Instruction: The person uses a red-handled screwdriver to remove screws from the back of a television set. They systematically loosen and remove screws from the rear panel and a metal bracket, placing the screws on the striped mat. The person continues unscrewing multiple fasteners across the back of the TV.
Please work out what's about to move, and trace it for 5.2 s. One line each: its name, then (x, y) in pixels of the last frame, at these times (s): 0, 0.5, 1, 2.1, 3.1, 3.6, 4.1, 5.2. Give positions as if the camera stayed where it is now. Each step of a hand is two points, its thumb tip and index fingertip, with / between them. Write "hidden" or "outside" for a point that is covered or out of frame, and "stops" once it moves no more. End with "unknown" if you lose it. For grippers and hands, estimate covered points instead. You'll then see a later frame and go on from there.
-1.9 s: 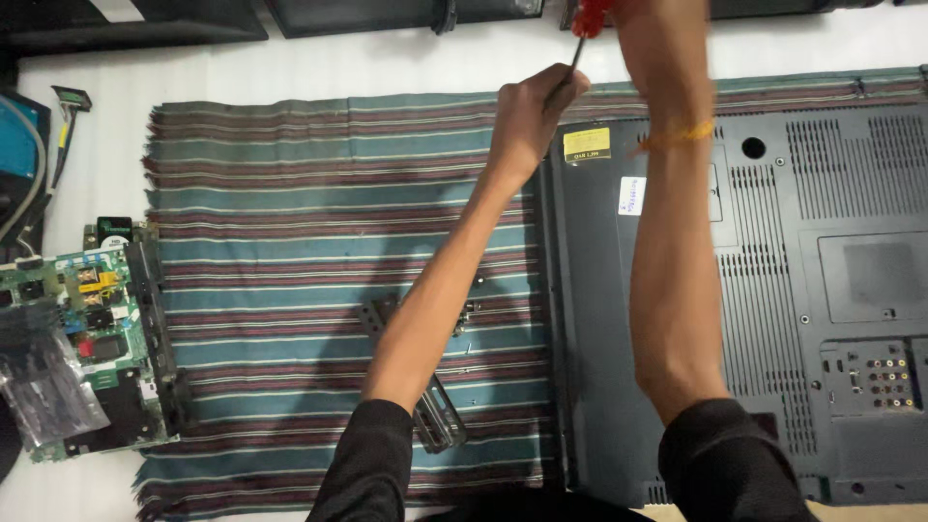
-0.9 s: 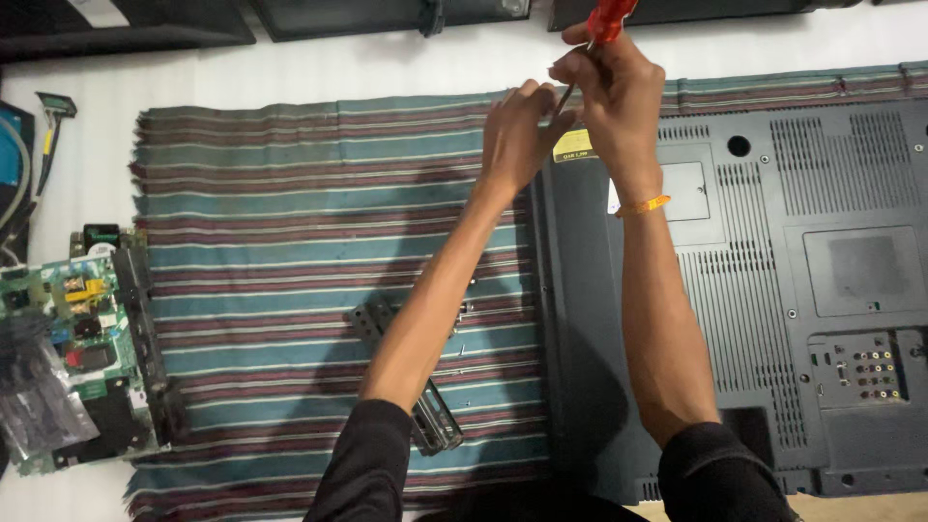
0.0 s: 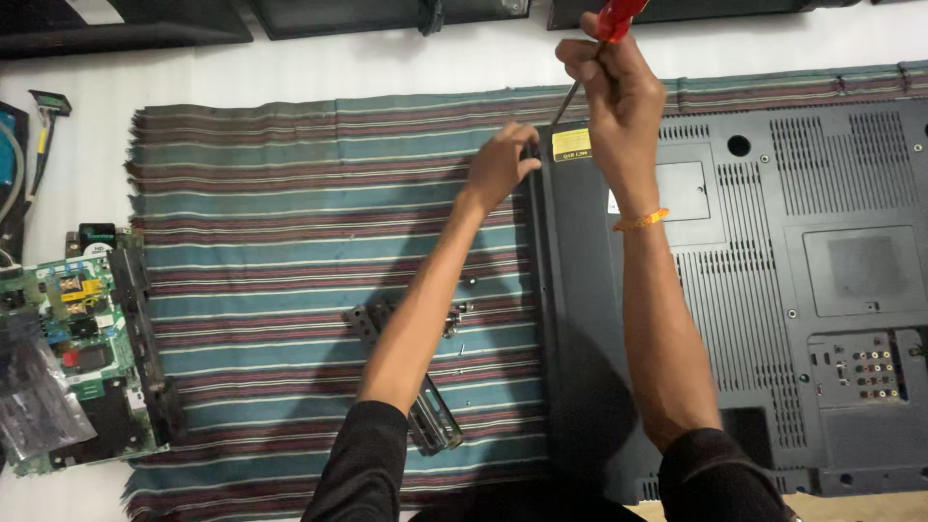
red-handled screwdriver: (597, 51) (711, 66) (714, 249) outside outside (902, 169) outside outside
left hand: (543, 161)/(534, 142) (511, 169)/(504, 162) (430, 266)/(431, 265) (591, 306)/(585, 301) (612, 139)/(573, 127) (570, 120)/(567, 155) (708, 160)/(646, 161) (672, 107)/(622, 137)
right hand: (582, 62)/(589, 19) (684, 74)/(717, 40) (756, 206)/(763, 176) outside outside outside unknown

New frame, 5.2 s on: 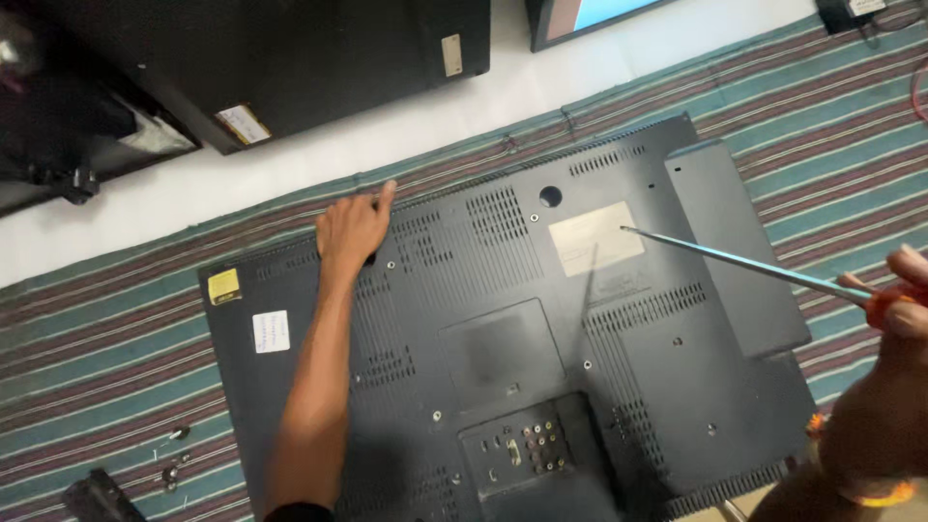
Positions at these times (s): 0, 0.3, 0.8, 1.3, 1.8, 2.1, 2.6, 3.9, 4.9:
red-handled screwdriver: (834, 290) (843, 275) outside (904, 185) (873, 126) (849, 81) (844, 84) (786, 39) (812, 19)
left hand: (391, 187)/(374, 215) (375, 200)/(354, 221) (658, 173)/(609, 159) (650, 152)/(636, 151) (660, 148)/(648, 145) (742, 140)/(764, 102) (777, 133)/(792, 110) (746, 91)/(744, 82) (754, 65)/(728, 72)
right hand: (908, 305)/(889, 289) outside/(917, 257) outside outside (897, 139)/(925, 90) (900, 66)/outside outside outside outside

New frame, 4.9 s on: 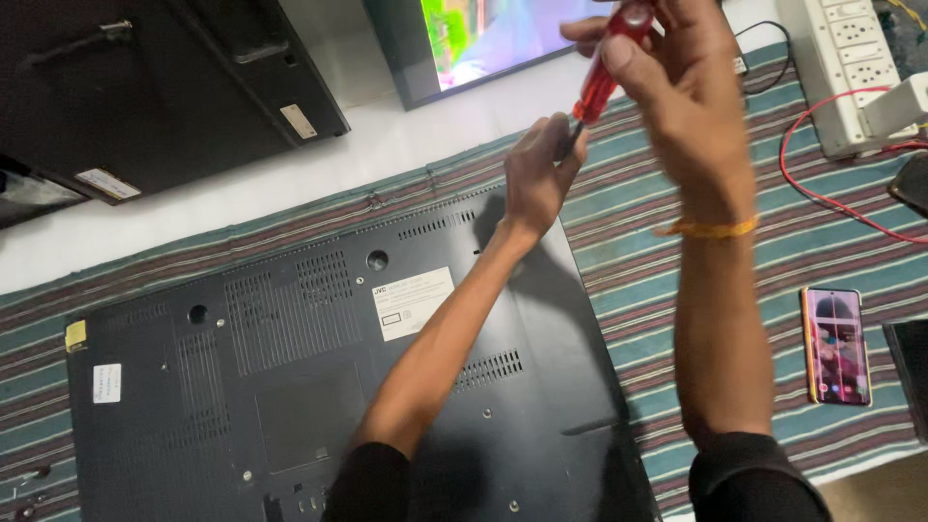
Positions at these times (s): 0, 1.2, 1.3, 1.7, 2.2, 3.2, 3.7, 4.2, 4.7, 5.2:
red-handled screwdriver: (587, 104) (601, 116) (591, 113) (580, 125) (612, 118) (657, 188) (729, 264) (809, 349) (900, 445) (887, 378)
left hand: (585, 133)/(564, 139) (578, 160)/(572, 152) (575, 161)/(568, 149) (575, 175)/(574, 167) (588, 174)/(574, 145) (464, 190)/(484, 194) (86, 428)/(89, 423) (107, 415)/(117, 404) (521, 369)/(516, 355) (539, 346)/(533, 340)
right hand: (604, 38)/(605, 11) (634, 86)/(587, 82) (585, 121)/(580, 103) (564, 143)/(558, 122) (573, 133)/(574, 113) (724, 184)/(714, 180) unknown

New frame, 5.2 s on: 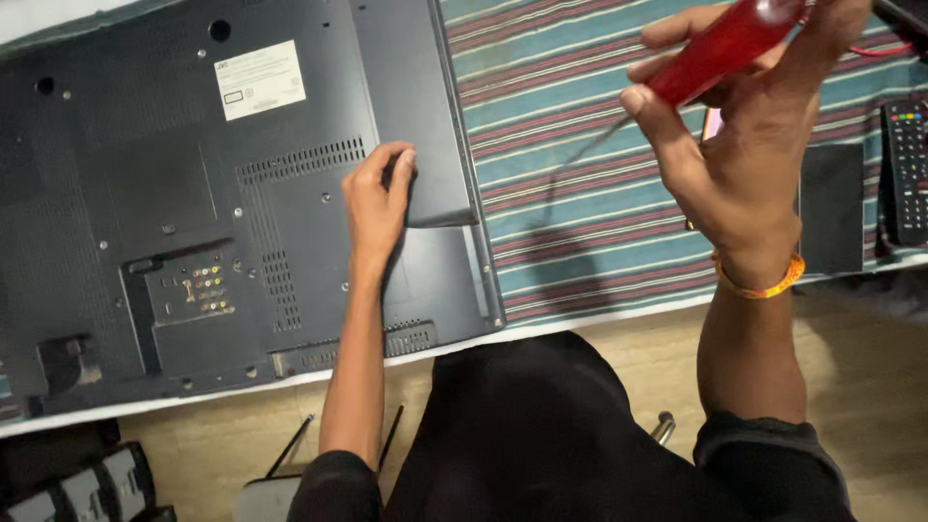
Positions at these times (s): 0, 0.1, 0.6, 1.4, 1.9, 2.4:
red-handled screwdriver: (660, 96) (655, 81) (561, 202) (518, 200) stops
left hand: (409, 154)/(408, 151) (415, 148)/(415, 146) (495, 250)/(497, 221) (495, 254)/(500, 238) (499, 255)/(505, 236) (524, 245)/(530, 219)
right hand: (644, 89)/outside (644, 78)/outside (561, 189)/(610, 108) (495, 237)/(513, 167) (512, 258)/(544, 207) (567, 164)/(516, 167)

